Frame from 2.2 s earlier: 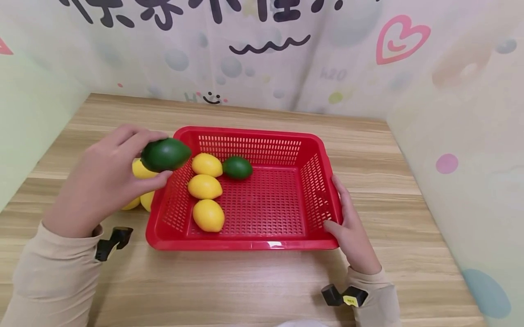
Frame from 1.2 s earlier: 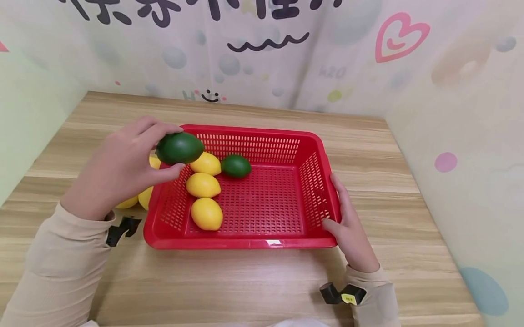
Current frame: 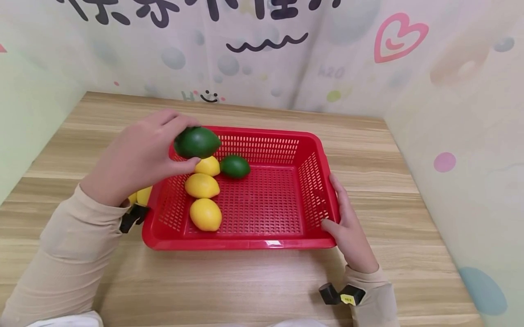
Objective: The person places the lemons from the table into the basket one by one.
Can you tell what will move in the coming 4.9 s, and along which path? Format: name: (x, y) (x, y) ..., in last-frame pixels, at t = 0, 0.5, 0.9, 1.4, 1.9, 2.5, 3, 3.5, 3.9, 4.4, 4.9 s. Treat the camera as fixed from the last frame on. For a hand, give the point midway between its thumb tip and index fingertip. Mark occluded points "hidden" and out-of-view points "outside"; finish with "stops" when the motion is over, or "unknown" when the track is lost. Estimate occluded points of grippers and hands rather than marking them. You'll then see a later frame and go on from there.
green lemon: (197, 143) (209, 144) (218, 146) (220, 144) (224, 142) (237, 146) (241, 150) (246, 154) (253, 155) stops
left hand: (198, 146) (212, 148) (218, 150) (221, 148) (226, 146) (239, 149) (243, 152) (247, 158) (254, 157) stops

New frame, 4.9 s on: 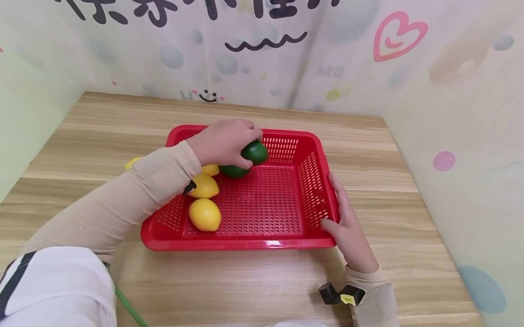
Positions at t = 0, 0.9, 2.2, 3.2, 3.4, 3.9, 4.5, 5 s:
green lemon: (253, 153) (258, 159) (262, 167) (262, 167) (261, 167) (257, 166) stops
left hand: (255, 156) (260, 161) (264, 167) (263, 167) (262, 165) (253, 151) (227, 147) (209, 145)

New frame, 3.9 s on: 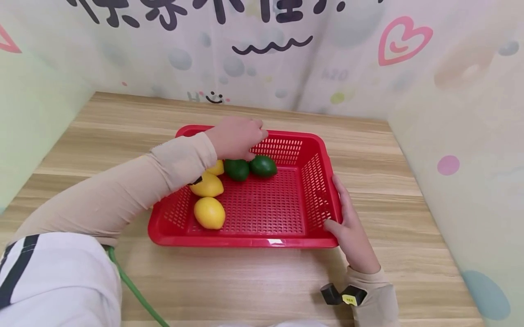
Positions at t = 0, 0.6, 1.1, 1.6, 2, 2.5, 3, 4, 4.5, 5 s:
left hand: (257, 152) (232, 147) (215, 145) (200, 150) (193, 153) (182, 153) (165, 155) (127, 179) (121, 195) (121, 197)

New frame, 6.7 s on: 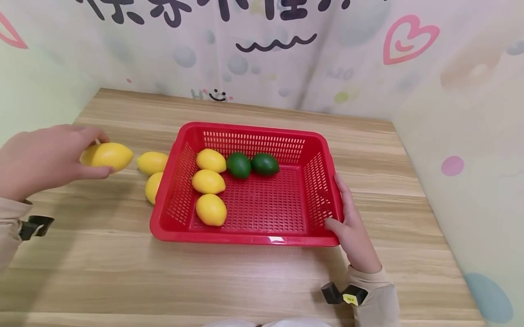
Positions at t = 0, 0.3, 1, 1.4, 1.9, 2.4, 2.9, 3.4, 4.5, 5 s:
yellow lemon: (108, 157) (115, 151) (137, 140) (148, 136) (164, 134) (177, 134) (192, 132) (198, 133) (220, 145) (231, 151)
left hand: (108, 159) (116, 154) (135, 142) (147, 139) (163, 136) (177, 135) (192, 136) (198, 137) (218, 146) (230, 152)

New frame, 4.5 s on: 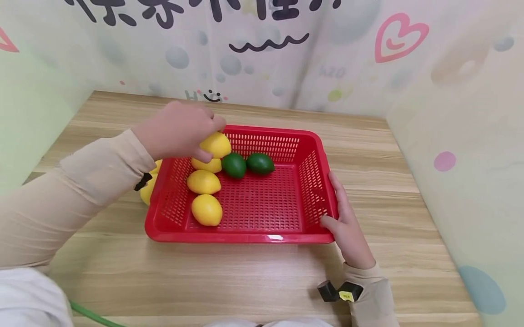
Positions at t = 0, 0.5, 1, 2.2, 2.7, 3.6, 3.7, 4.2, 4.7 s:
yellow lemon: (214, 145) (226, 151) (234, 149) (257, 150) (262, 153) (273, 159) (274, 160) (281, 163) (284, 163)
left hand: (213, 146) (224, 152) (234, 150) (255, 152) (263, 155) (274, 158) (275, 159) (282, 163) (285, 163)

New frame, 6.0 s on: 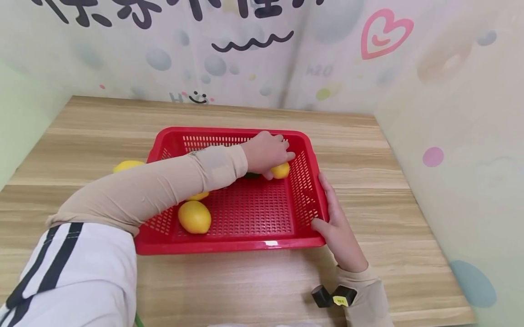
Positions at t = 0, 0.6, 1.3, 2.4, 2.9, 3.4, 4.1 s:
left hand: (279, 168) (277, 170) (274, 171) (276, 170) (267, 163) (257, 161) (234, 154)

